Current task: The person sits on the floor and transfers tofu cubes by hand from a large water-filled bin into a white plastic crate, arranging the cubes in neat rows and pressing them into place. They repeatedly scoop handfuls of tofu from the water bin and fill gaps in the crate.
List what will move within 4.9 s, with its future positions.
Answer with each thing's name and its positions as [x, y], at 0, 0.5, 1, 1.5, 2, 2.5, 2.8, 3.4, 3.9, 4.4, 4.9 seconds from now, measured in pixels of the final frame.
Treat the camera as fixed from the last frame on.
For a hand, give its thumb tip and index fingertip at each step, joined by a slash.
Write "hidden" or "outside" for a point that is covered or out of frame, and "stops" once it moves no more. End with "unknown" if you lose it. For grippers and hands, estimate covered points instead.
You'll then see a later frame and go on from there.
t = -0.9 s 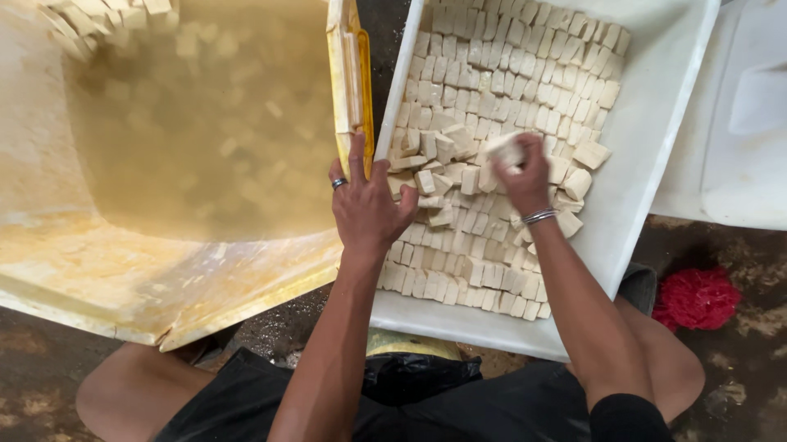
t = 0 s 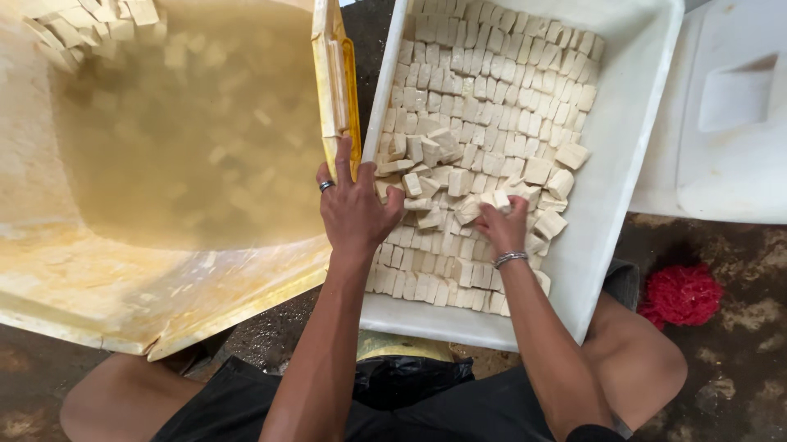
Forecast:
handful of white tofu cubes: [488, 203] [469, 203] [475, 176] [474, 169] [485, 202] [458, 194] [468, 192] [425, 245] [433, 260] hidden hidden
white tofu cube: [412, 184] [412, 184] [412, 184] [412, 184] [412, 184] [412, 184] [412, 184] [412, 184] [412, 184] [412, 183] [458, 207]
left hand: [389, 189]/[370, 172] [391, 189]/[371, 171] [392, 188]/[373, 171] [392, 188]/[372, 171] [391, 181]/[373, 164] [391, 186]/[372, 167] [392, 184]/[373, 168] [414, 252]/[417, 236] [421, 265]/[420, 255] [411, 221]/[411, 205] [367, 198]/[367, 182]
right hand: [479, 203]/[503, 195] [455, 218]/[472, 193] [458, 183]/[496, 160] [452, 179]/[494, 151] [464, 215]/[495, 186] [437, 204]/[473, 173] [450, 207]/[482, 174] [435, 264]/[417, 252] [447, 275]/[442, 249] [410, 204]/[418, 171] [455, 190]/[462, 174]

